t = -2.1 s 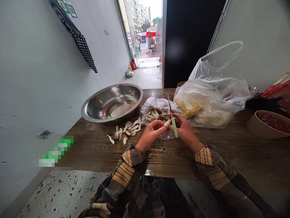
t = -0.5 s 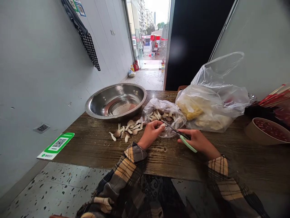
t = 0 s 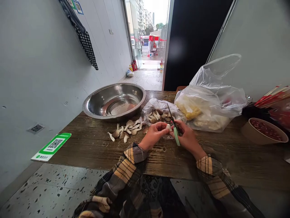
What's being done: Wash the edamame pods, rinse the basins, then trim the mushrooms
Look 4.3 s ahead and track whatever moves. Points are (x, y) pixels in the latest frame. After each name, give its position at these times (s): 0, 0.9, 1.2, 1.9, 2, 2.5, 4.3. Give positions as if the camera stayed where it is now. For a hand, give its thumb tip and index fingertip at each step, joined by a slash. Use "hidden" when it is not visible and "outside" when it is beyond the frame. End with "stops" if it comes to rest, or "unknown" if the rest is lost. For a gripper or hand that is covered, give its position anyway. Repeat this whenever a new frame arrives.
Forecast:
green-handled scissors: (174, 127) (169, 130) (167, 128) (176, 87) (173, 88) (178, 95) (222, 131)
small clear plastic bag: (161, 113) (161, 113) (161, 113) (161, 113) (161, 113) (161, 113) (167, 114)
pile of untrimmed mushrooms: (159, 116) (159, 116) (159, 116) (159, 116) (159, 116) (159, 116) (166, 116)
left hand: (172, 130)/(170, 129) (164, 133)/(166, 131) (167, 129)/(169, 127) (141, 128)/(139, 121) (141, 128)/(139, 123) (150, 121)/(147, 117) (164, 92)/(161, 94)
right hand: (170, 133)/(172, 122) (168, 136)/(168, 127) (167, 132)/(168, 122) (170, 97)/(172, 91) (168, 95)/(169, 91) (172, 100)/(174, 100) (178, 104)/(176, 105)

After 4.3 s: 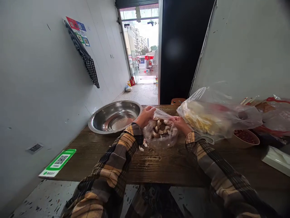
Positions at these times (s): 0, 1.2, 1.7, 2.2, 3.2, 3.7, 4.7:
small clear plastic bag: (160, 127) (166, 126) (166, 130) (168, 119) (168, 123) (172, 116) (173, 113)
pile of untrimmed mushrooms: (160, 128) (162, 134) (165, 138) (163, 132) (165, 137) (165, 135) (169, 137)
left hand: (157, 109)/(155, 111) (159, 124)/(159, 121) (151, 132)/(153, 132) (158, 118)/(156, 118) (156, 122)/(157, 124) (160, 118)/(162, 114) (164, 113)/(165, 111)
right hand: (170, 118)/(169, 118) (174, 134)/(174, 124) (182, 132)/(178, 127) (181, 119)/(180, 116) (183, 125)/(181, 123) (184, 119)/(183, 113) (185, 119)/(183, 113)

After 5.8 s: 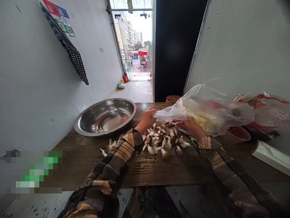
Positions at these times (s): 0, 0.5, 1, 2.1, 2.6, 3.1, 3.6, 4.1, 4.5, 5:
small clear plastic bag: (171, 114) (173, 114) (172, 111) hidden hidden (151, 126) (139, 121) stops
steel basin: (105, 117) (105, 117) (105, 117) (105, 117) (109, 119) (109, 111) stops
handful of trimmed mushrooms: (111, 146) (111, 146) (111, 146) (111, 146) (111, 146) (111, 146) (111, 146) (121, 148) (122, 145) (119, 132)
left hand: (156, 117)/(159, 118) (160, 118)/(163, 116) (158, 114)/(160, 115) (126, 128)/(125, 122) (95, 131)/(91, 132) (101, 121)/(99, 122) (121, 157)/(122, 139) (118, 158)/(118, 138) (121, 152)/(125, 134) (125, 138)/(125, 125)
right hand: (176, 123)/(176, 118) (179, 115)/(179, 113) (179, 114)/(178, 111) unknown

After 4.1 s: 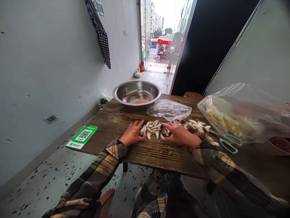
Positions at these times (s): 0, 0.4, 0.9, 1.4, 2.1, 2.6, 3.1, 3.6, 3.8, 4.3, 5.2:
small clear plastic bag: (169, 110) (169, 110) (169, 110) (169, 110) (169, 110) (169, 110) (169, 110) (169, 110) (166, 105) (167, 107) (157, 108)
handful of trimmed mushrooms: (153, 130) (153, 127) (156, 114) (164, 110) (164, 111) (164, 111) (164, 111) (167, 110) (157, 118) stops
left hand: (145, 139)/(145, 121) (148, 134)/(152, 119) (158, 122)/(156, 109) (159, 116)/(158, 104) (148, 127)/(151, 124) (154, 122)/(155, 120) (157, 136)/(158, 127) (162, 114)/(164, 108) (157, 111)/(156, 105) (156, 113)/(156, 109) (138, 110)/(138, 111)
right hand: (164, 139)/(160, 124) (155, 132)/(152, 121) (156, 117)/(155, 114) (169, 118)/(166, 113) (158, 141)/(157, 135) (167, 119)/(162, 114) (173, 121)/(169, 115) (170, 105)/(167, 106) (166, 107)/(162, 103) (172, 111)/(169, 112) (175, 100)/(172, 101)

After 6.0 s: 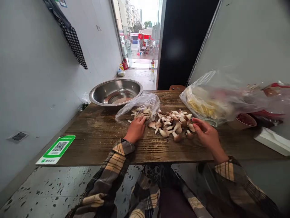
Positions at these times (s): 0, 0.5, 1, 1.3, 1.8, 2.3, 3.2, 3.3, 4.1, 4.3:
green-handled scissors: (203, 120) (202, 123) (213, 136) (211, 141) (194, 148) (189, 156) (184, 155) (184, 156) (188, 153) hidden
single brown-capped oyster mushroom: hidden hidden (154, 128) (156, 129) (154, 130) (161, 132) (163, 136) (163, 136) (167, 136) (161, 125)
left hand: (143, 126)/(147, 119) (154, 133)/(155, 130) (154, 132)/(155, 133) (157, 133)/(154, 131) (160, 135)/(155, 133) (162, 133)/(163, 131) (167, 138)/(165, 137) (168, 138)/(166, 137) (170, 136)/(168, 133) (167, 127)/(164, 125)
right hand: (194, 126)/(192, 119) (203, 125)/(200, 119) (213, 138)/(212, 132) (211, 146)/(202, 140) (192, 151)/(183, 142) (187, 163)/(184, 145) (182, 159)/(178, 145) (183, 160)/(179, 146) (186, 156)/(182, 144) unknown

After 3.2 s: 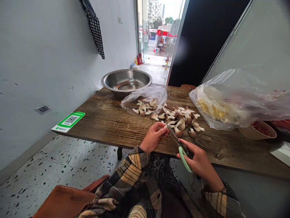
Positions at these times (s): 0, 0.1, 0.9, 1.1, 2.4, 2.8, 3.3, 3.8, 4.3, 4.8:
green-handled scissors: (181, 148) (182, 148) (187, 146) hidden (184, 115) (186, 118) (188, 129) (178, 108) (172, 108) (173, 107)
single brown-capped oyster mushroom: (163, 126) (164, 126) (168, 127) (163, 116) hidden hidden hidden hidden hidden hidden
single white-stemmed oyster mushroom: hidden hidden hidden hidden (164, 110) (165, 113) (168, 117) (166, 111) (167, 114) (167, 114)
left hand: (167, 129)/(165, 128) (168, 128)/(167, 128) (170, 127)/(169, 125) (169, 118)/(167, 116) (171, 109)/(169, 111) (172, 114)/(171, 115) (176, 118)/(173, 120) (172, 110)/(169, 114) (171, 115)/(171, 117) (170, 115)/(171, 117)
right hand: (178, 153)/(177, 139) (180, 154)/(178, 140) (184, 150)/(182, 139) unknown

